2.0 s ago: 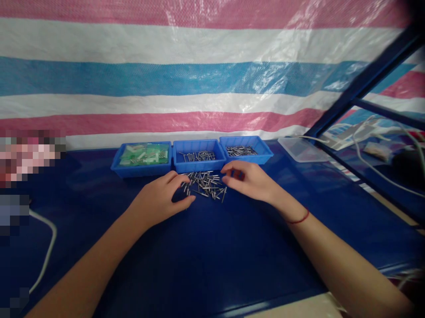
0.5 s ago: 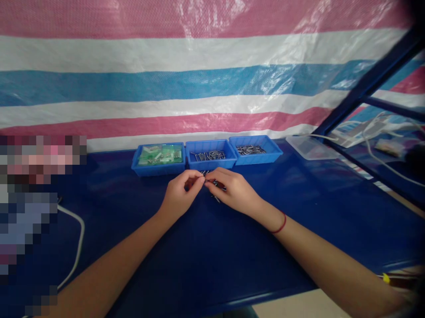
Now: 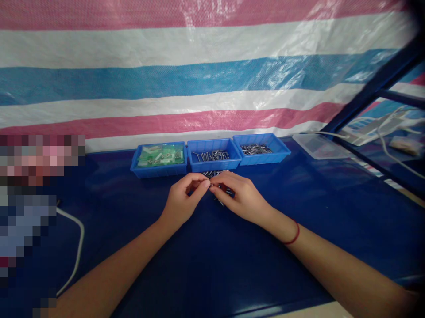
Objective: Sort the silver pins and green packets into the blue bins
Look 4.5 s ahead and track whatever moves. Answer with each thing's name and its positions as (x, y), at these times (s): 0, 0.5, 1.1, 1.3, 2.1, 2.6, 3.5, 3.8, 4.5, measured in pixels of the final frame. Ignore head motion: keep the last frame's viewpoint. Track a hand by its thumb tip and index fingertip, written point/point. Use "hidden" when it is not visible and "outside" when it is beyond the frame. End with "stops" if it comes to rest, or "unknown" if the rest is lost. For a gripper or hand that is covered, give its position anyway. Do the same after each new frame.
silver pin: (211, 183) (210, 182) (212, 179) (219, 179) hidden hidden hidden hidden hidden
silver pin: hidden hidden hidden hidden hidden (201, 187) (209, 182) stops
left hand: (206, 185)/(207, 184) (206, 185)/(207, 181) (206, 183)/(208, 180) (205, 183)/(207, 180) (195, 176)/(195, 172) (201, 189)/(198, 187) (204, 184)/(206, 192) (206, 186)/(209, 194) (207, 187)/(208, 187)
right hand: (214, 189)/(210, 189) (217, 187)/(210, 189) (219, 184)/(216, 186) (220, 183)/(219, 184) (260, 142)/(254, 146) (244, 158)/(240, 158) (215, 185)/(211, 184) stops

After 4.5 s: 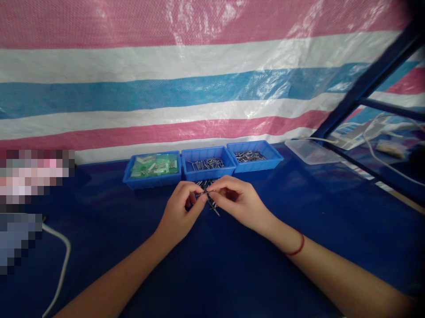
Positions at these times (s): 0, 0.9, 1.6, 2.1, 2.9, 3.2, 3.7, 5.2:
silver pin: (206, 193) (241, 158) hidden hidden hidden hidden hidden hidden
silver pin: hidden (191, 200) (204, 195) (206, 195) (201, 195) (241, 150) hidden hidden
silver pin: hidden hidden hidden hidden hidden hidden (213, 207) (209, 197)
left hand: (202, 198)/(203, 197) (197, 200)/(186, 201) (201, 198)/(203, 204) (206, 200)/(208, 203) (202, 199)/(200, 197) (212, 212)/(219, 200) (207, 211)/(209, 212) (208, 201)/(209, 198)
right hand: (211, 195)/(208, 193) (245, 159)/(240, 163) (209, 195)/(205, 194) (209, 195)/(205, 197) (211, 197)/(206, 203) (241, 156)/(237, 163) (234, 166)/(231, 170) (211, 195)/(210, 196)

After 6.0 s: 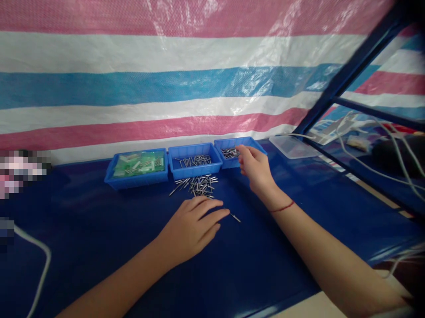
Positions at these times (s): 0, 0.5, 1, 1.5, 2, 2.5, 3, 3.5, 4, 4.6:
silver pin: (234, 216) (219, 221) (193, 193) (194, 192) (194, 190) (197, 186) hidden hidden hidden hidden
silver pin: hidden hidden hidden hidden hidden hidden hidden (197, 203) (195, 192) (195, 193)
left hand: (217, 226)/(229, 216) (216, 230)/(220, 227) (190, 195)/(191, 184) (190, 193)/(191, 191) (190, 193)/(191, 192) (190, 193)/(191, 190) (196, 203)/(196, 203) (191, 203)/(192, 205) (195, 198)/(192, 194) (191, 195)/(191, 197)
right hand: (239, 146)/(236, 155) (220, 162)/(217, 164) (197, 194)/(203, 206) (194, 194)/(196, 201) (195, 193)/(193, 197) (199, 188)/(200, 187) (234, 151)/(231, 157) (210, 173)/(208, 179) (197, 197)/(195, 201) (198, 197)/(194, 201)

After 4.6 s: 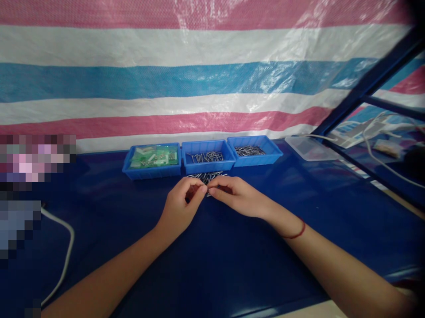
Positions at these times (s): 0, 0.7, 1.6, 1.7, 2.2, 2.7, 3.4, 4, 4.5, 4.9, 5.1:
silver pin: (207, 187) (214, 181) hidden hidden hidden hidden hidden hidden hidden hidden hidden
silver pin: hidden hidden hidden hidden hidden (209, 192) (208, 185) (202, 185) (243, 149) hidden hidden
left hand: (203, 189)/(203, 191) (204, 190)/(205, 191) (209, 201)/(215, 197) (208, 199)/(213, 197) (210, 199)/(210, 196) (207, 196)/(205, 196) (204, 190)/(206, 192) (204, 189)/(205, 188) (204, 193)/(207, 192) (204, 195)/(203, 195) (203, 193)/(202, 194)
right hand: (210, 191)/(206, 195) (215, 185)/(216, 185) (233, 162)/(232, 158) (230, 164)/(229, 161) (223, 172)/(220, 172) (222, 175)/(218, 175) (212, 185)/(212, 185) (214, 188)/(209, 190) (247, 149)/(247, 156) (230, 164)/(228, 164) (223, 171)/(221, 171)

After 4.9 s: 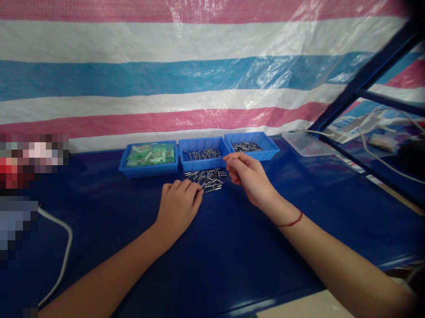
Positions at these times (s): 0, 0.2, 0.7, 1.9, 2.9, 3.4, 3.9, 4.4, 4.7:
silver pin: hidden (205, 189) (201, 182) (201, 174) hidden hidden hidden hidden hidden
left hand: (202, 192)/(200, 193) (200, 190)/(199, 191) (196, 183)/(201, 183) (202, 186)/(199, 180) (197, 189)/(195, 191) (196, 190)/(196, 191) (198, 184)/(196, 181) stops
right hand: (227, 161)/(225, 161) (220, 168)/(218, 168) (204, 184)/(205, 184) (205, 182)/(204, 186) (210, 185)/(206, 185) (207, 191)/(204, 190) (207, 182)/(202, 185) (206, 184)/(202, 189) (207, 183)/(204, 184)

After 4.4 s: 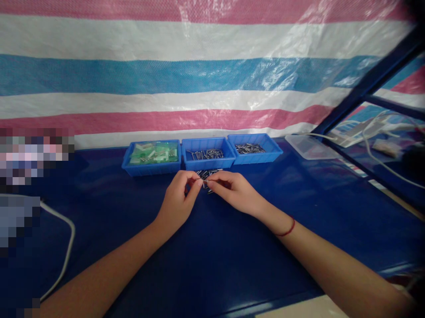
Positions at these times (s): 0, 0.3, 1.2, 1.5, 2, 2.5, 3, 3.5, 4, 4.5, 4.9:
silver pin: hidden hidden hidden hidden (207, 185) (206, 180) (206, 181) (203, 175) hidden hidden hidden
left hand: (199, 182)/(199, 183) (199, 182)/(199, 183) (209, 198)/(215, 196) (211, 200)/(218, 196) (203, 190)/(209, 183) (203, 187)/(207, 176) (206, 188)/(206, 188) (204, 187)/(203, 178) (204, 194)/(204, 194) stops
right hand: (209, 184)/(205, 188) (210, 182)/(207, 184) (257, 139)/(251, 146) (244, 151)/(240, 153) (224, 169)/(221, 169) (209, 183)/(207, 185) (210, 184)/(207, 185) (210, 182)/(207, 187) (244, 149)/(234, 156) (216, 178)/(216, 187) (216, 187)/(215, 193)

